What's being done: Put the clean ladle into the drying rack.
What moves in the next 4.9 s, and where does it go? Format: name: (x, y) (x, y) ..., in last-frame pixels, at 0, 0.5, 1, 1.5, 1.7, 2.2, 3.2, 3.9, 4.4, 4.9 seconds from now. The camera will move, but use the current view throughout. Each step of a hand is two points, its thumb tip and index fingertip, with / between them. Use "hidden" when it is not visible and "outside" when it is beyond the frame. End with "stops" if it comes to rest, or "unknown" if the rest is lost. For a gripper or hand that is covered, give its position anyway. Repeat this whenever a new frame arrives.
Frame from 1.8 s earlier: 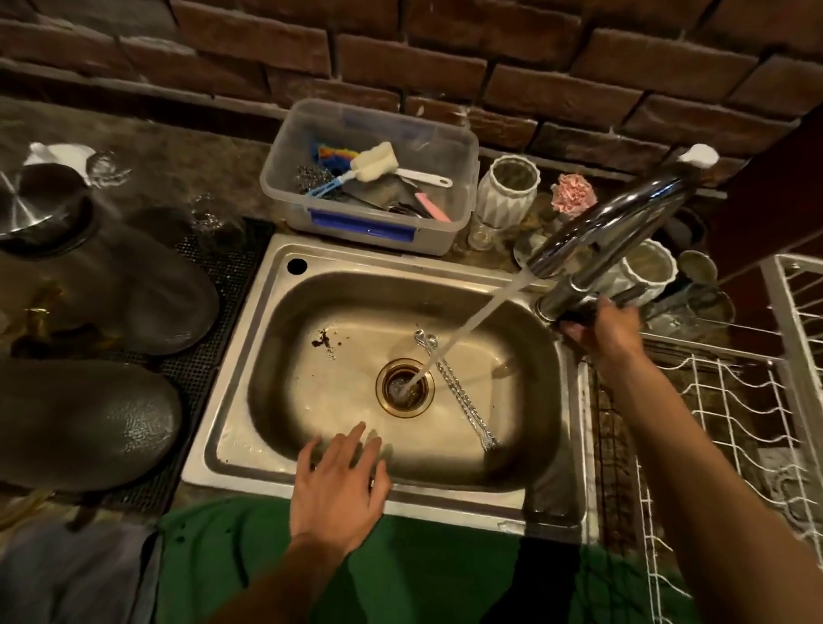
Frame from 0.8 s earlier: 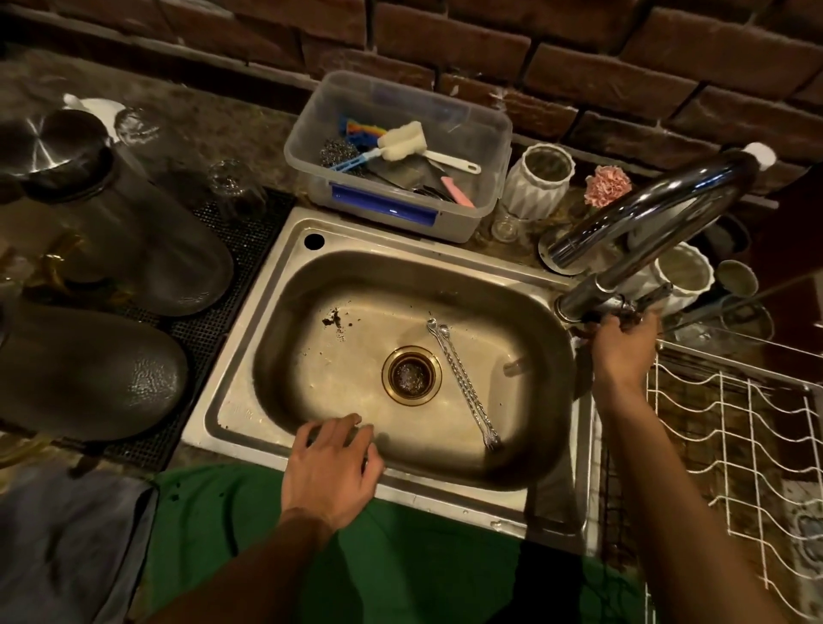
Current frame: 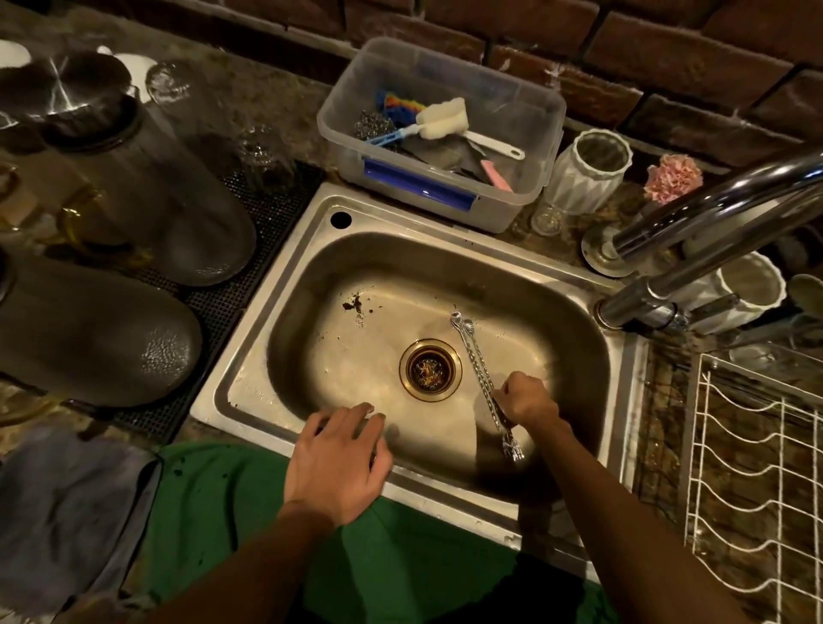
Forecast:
long twisted metal bar spoon: (490, 386) (496, 384) (484, 395) (434, 378) (433, 384) (443, 402) outside outside outside outside
left hand: (382, 443)/(377, 427) (382, 444)/(378, 431) (383, 438)/(376, 450) (438, 379)/(442, 378) (431, 381)/(435, 374) (410, 360)/(422, 356) outside outside outside outside
right hand: (494, 389)/(503, 396) (507, 392)/(508, 400) (489, 400)/(484, 396) (441, 408)/(434, 391) (436, 409)/(431, 395) (454, 428)/(448, 433) unknown

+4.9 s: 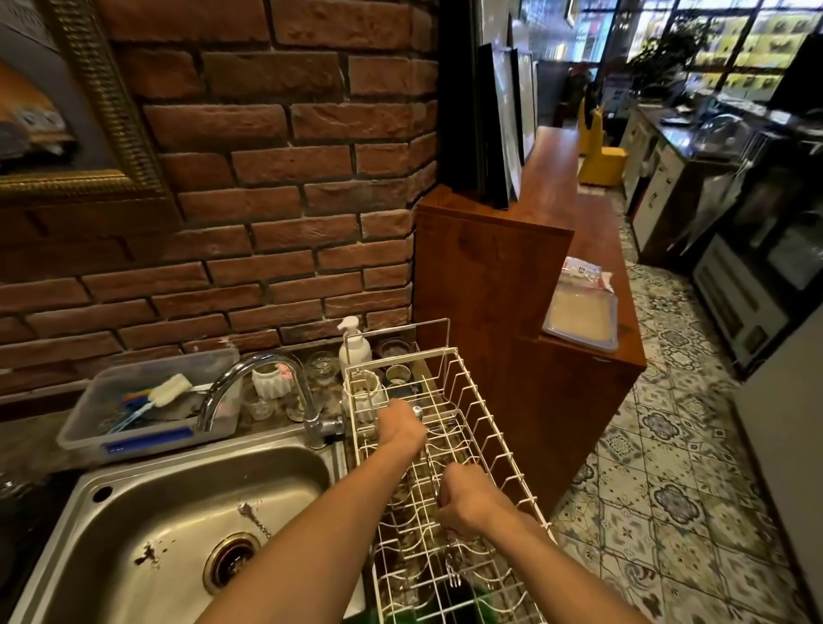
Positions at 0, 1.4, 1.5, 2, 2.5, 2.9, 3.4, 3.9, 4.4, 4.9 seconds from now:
long twisted metal bar spoon: (435, 489) (459, 468) stops
long twisted metal bar spoon: (274, 540) (274, 540) (274, 540) (274, 540) (274, 540) (272, 544) (251, 541) (205, 553) (155, 551) (155, 506)
left hand: (414, 435)/(408, 421) (185, 515)/(190, 519) (180, 525)/(189, 526) (203, 548)/(215, 545) (246, 566)/(251, 558) (256, 552)/(267, 557) (256, 541)/(257, 536) (198, 538)/(202, 528) (148, 509)/(155, 505) (162, 436)/(175, 437)
right hand: (447, 510)/(439, 507) (227, 517)/(218, 524) (227, 527)/(216, 533) (267, 541)/(259, 545) (283, 550)/(289, 551) (277, 552)/(281, 546) (264, 548)/(272, 554) (219, 582)/(212, 577) (165, 568)/(153, 570) (153, 515)/(151, 518)

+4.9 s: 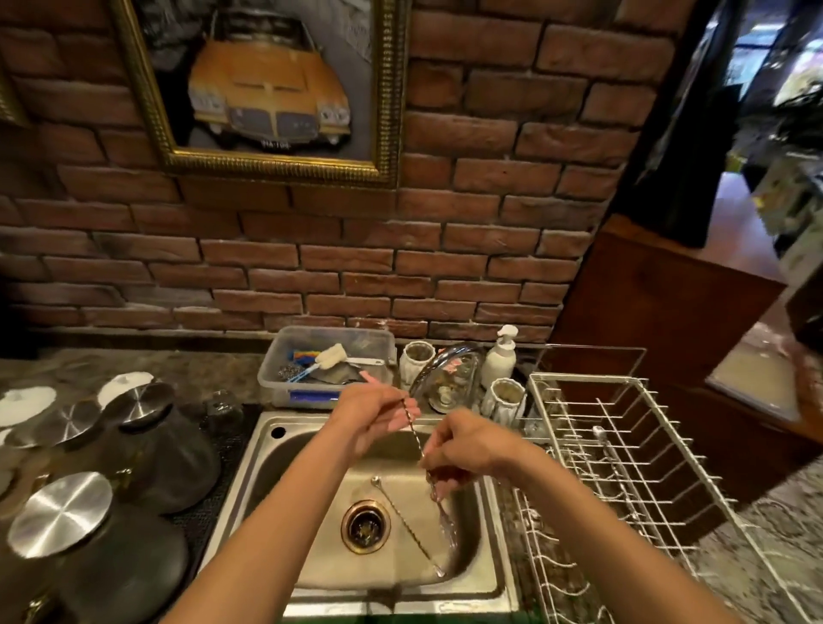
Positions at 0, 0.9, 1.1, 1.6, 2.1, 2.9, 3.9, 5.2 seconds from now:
long twisted metal bar spoon: (423, 457) (668, 492) (660, 495) (649, 512) (645, 517) (669, 544) hidden hidden
long twisted metal bar spoon: (408, 528) (408, 528) (408, 528) (408, 528) (408, 528) (408, 528) (408, 528) (385, 539)
left hand: (406, 398)/(411, 400) (645, 436)/(636, 439) (647, 450)/(633, 449) (648, 463)/(633, 455) (647, 466)/(632, 458) (525, 410)/(528, 418) (376, 516)/(378, 520) (383, 522)/(391, 518)
right hand: (423, 464)/(425, 466) (675, 511)/(679, 511) (673, 522)/(679, 519) (690, 531)/(681, 530) (686, 534)/(669, 528) (571, 433)/(572, 437) (419, 522)/(423, 527) (392, 531)/(389, 539)

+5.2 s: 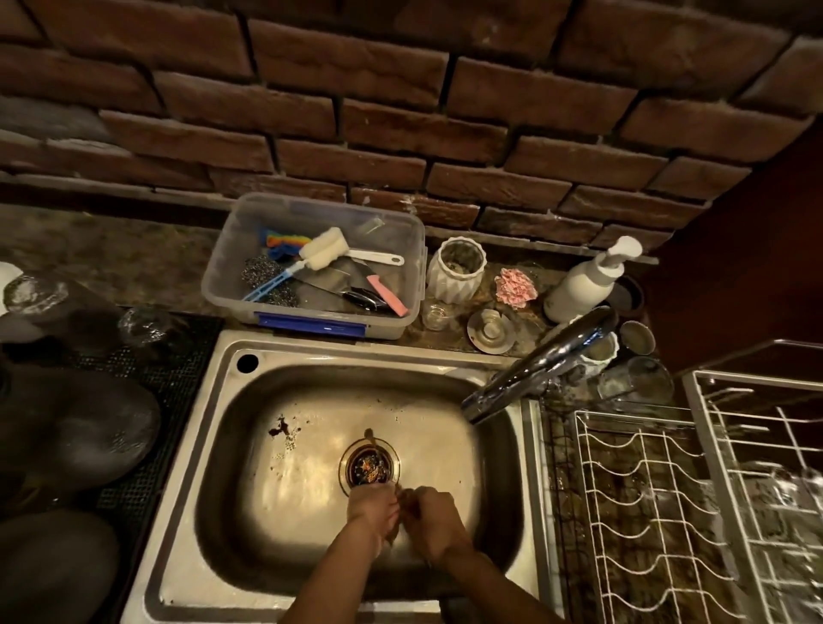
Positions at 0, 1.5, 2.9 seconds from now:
long twisted metal bar spoon: (392, 504) outside (774, 617)
left hand: (392, 490)/(402, 491) (579, 515)/(588, 520) (804, 534)/(788, 520)
right hand: (403, 513)/(398, 517) outside outside

